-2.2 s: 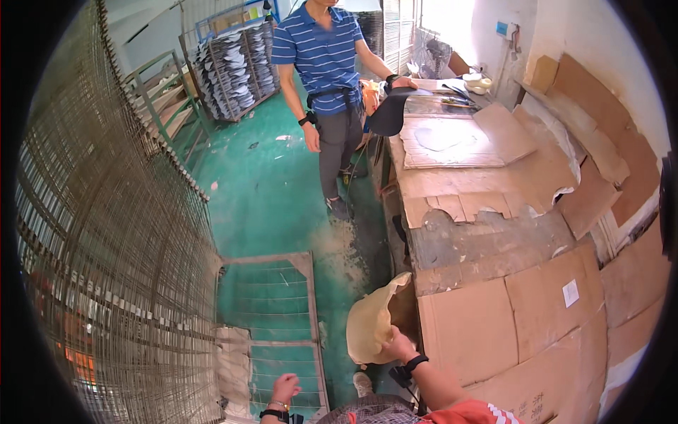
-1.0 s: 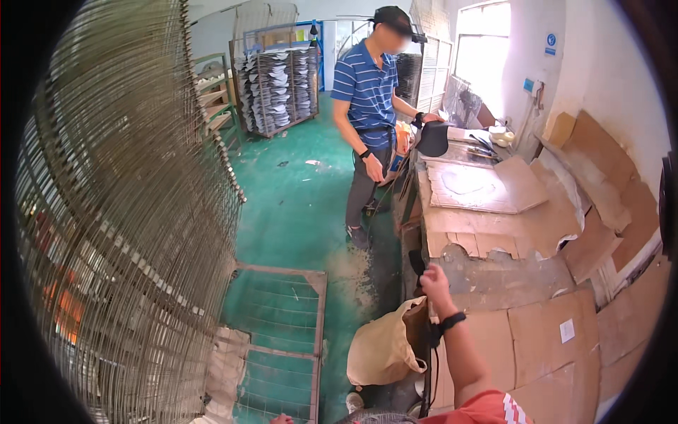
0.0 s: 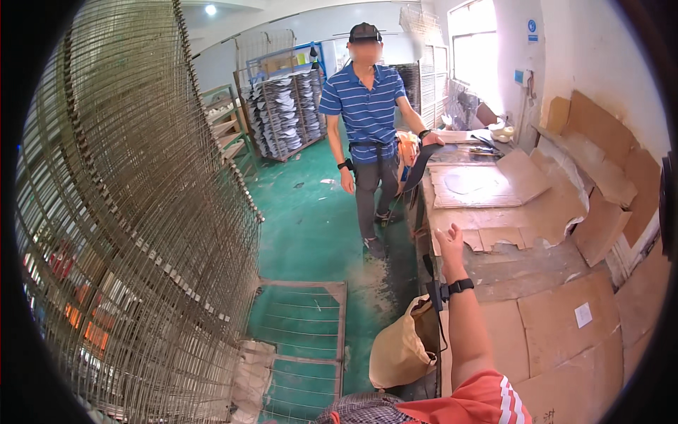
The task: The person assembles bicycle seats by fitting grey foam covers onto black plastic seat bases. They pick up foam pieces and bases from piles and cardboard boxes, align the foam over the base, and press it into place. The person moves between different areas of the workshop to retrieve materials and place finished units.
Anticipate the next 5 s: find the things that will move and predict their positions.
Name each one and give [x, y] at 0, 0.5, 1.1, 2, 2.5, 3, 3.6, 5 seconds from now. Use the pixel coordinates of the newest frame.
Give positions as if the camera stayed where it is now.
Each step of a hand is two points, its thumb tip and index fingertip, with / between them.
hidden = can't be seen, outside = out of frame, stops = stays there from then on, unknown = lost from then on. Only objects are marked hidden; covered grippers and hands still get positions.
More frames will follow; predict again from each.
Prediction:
grey saddle cover with black face: [420, 165] [418, 182] [255, 380] hidden hidden hidden hidden [110, 237]
left hand: [285, 420]/[281, 419] outside [261, 412]/[262, 408] unknown
right hand: [437, 230]/[452, 223] [420, 179]/[427, 175] [288, 371]/[283, 357] unknown

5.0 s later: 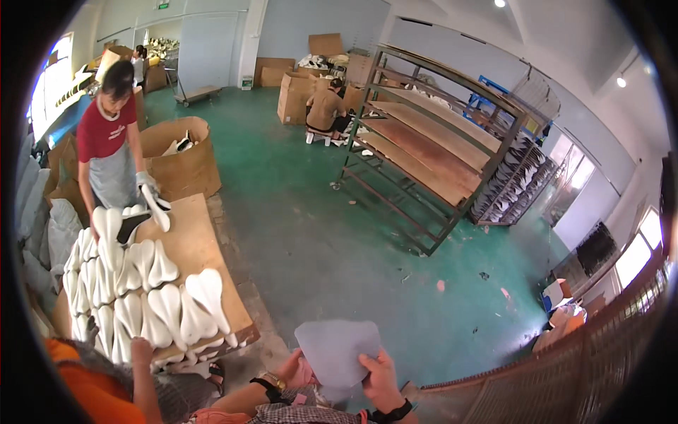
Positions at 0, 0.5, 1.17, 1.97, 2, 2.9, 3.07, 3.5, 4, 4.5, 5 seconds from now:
grey saddle cover with black face: [338, 353] [349, 189] [295, 115] [272, 89] [271, 89] [251, 80] [247, 77] [244, 74] [241, 71] [241, 68] [236, 66]
left hand: [304, 346]/[324, 354] [318, 176]/[325, 177] [274, 106]/[282, 105] [258, 84]/[258, 85] [257, 84]/[257, 85] [243, 74]/[244, 76] [239, 73]/[239, 75] [237, 71]/[238, 73] [234, 68]/[235, 69] [237, 66]/[237, 67] [232, 63]/[233, 64]
right hand: [363, 358]/[362, 344] [382, 193]/[383, 184] [318, 123]/[314, 120] [287, 91]/[284, 91] [286, 91]/[283, 91] [260, 82]/[258, 82] [255, 78]/[254, 79] [253, 74]/[252, 75] [249, 71]/[248, 71] [248, 69]/[247, 69] [242, 65]/[242, 66]

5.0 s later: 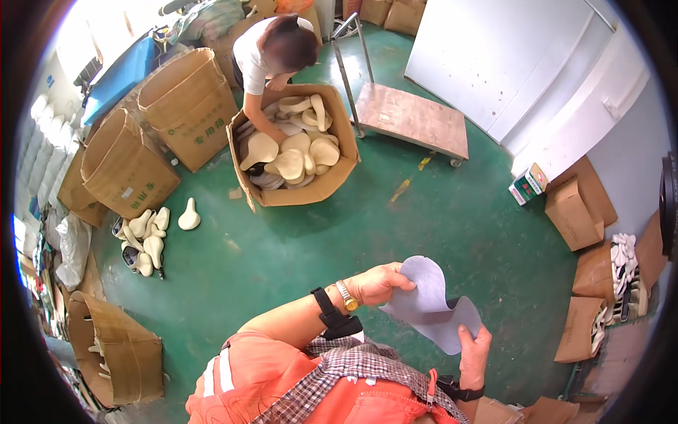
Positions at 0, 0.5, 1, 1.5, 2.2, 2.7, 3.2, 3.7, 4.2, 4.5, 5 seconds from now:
grey saddle cover with black face: [429, 305] [443, 289] [451, 302] [402, 284] [465, 274] [538, 284] [578, 327] [600, 347] [617, 344] [616, 362] hidden
left hand: [413, 286]/[428, 280] [440, 277]/[450, 274] [457, 292]/[465, 284] [403, 273]/[412, 268] [468, 239]/[470, 239] [535, 266]/[540, 255] [585, 305]/[581, 306] [610, 327]/[606, 329] [623, 329]/[620, 330] [623, 350]/[620, 351] unknown
right hand: [461, 328]/[463, 318] [474, 305]/[481, 289] [460, 312]/[459, 299] [428, 311]/[425, 301] [455, 320]/[452, 318] [534, 321]/[534, 315] [576, 346]/[578, 342] [593, 364]/[593, 362] [614, 359]/[615, 356] [610, 375]/[610, 374] unknown

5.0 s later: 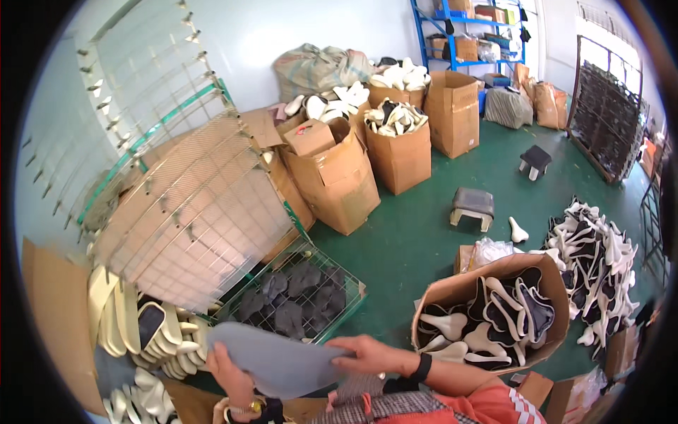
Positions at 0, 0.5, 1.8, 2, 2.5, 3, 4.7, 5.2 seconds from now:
grey saddle cover with black face: [278, 360] [329, 189] [306, 157] [303, 160] [301, 158] [304, 164] [312, 138] [312, 134]
black plastic seat base with foam: [387, 110] [387, 110] [387, 110] [387, 110] [387, 110] hidden [321, 156] [318, 154]
left hand: [213, 345]/[222, 341] [298, 169]/[306, 174] [297, 161]/[288, 160] [294, 163]/[284, 163] [296, 156]/[287, 158] [293, 165]/[285, 167] [309, 145]/[306, 148] [311, 141]/[309, 142]
right hand: [336, 366]/[325, 351] [368, 203]/[365, 202] [336, 128]/[334, 128] [359, 91]/[359, 89] [371, 99]/[371, 99] [387, 116]/[383, 114] [319, 126]/[319, 125] [323, 125]/[321, 124]

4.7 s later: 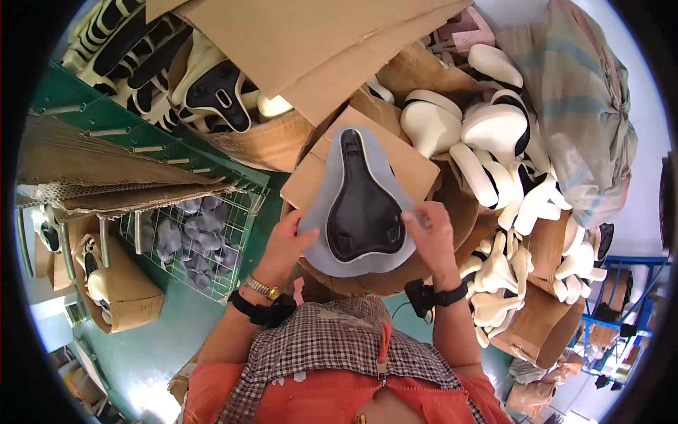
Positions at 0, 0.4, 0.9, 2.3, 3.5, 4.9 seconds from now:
grey saddle cover with black face: [356, 217] [361, 220] [364, 219] [358, 215] [350, 226] [335, 227]
black plastic seat base with foam: [362, 207] [359, 206] [364, 204] [353, 205] [354, 209] [343, 212]
left hand: [316, 231]/[317, 215] [321, 240]/[317, 236] [337, 238]/[333, 232] [324, 214]/[323, 198] [323, 186]/[319, 176] [307, 222]/[313, 215]
right hand: [408, 217]/[421, 208] [407, 237]/[411, 227] [400, 238]/[404, 228] [393, 224]/[399, 215] [385, 227]/[396, 224] [372, 223]/[383, 211]

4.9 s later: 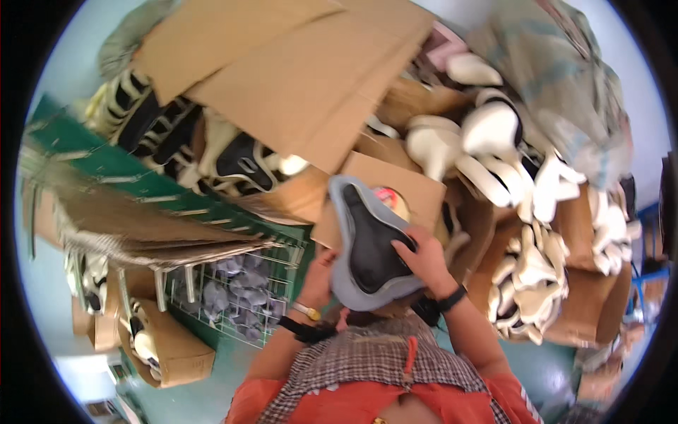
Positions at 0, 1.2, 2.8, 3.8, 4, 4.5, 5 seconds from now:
grey saddle cover with black face: [366, 254] [487, 308] outside hidden hidden hidden hidden
black plastic seat base with foam: [373, 244] [489, 313] outside hidden hidden hidden hidden
left hand: [341, 255]/[345, 249] [495, 289]/[506, 304] unknown
right hand: [397, 245]/[405, 233] [500, 329]/[504, 323] outside unknown

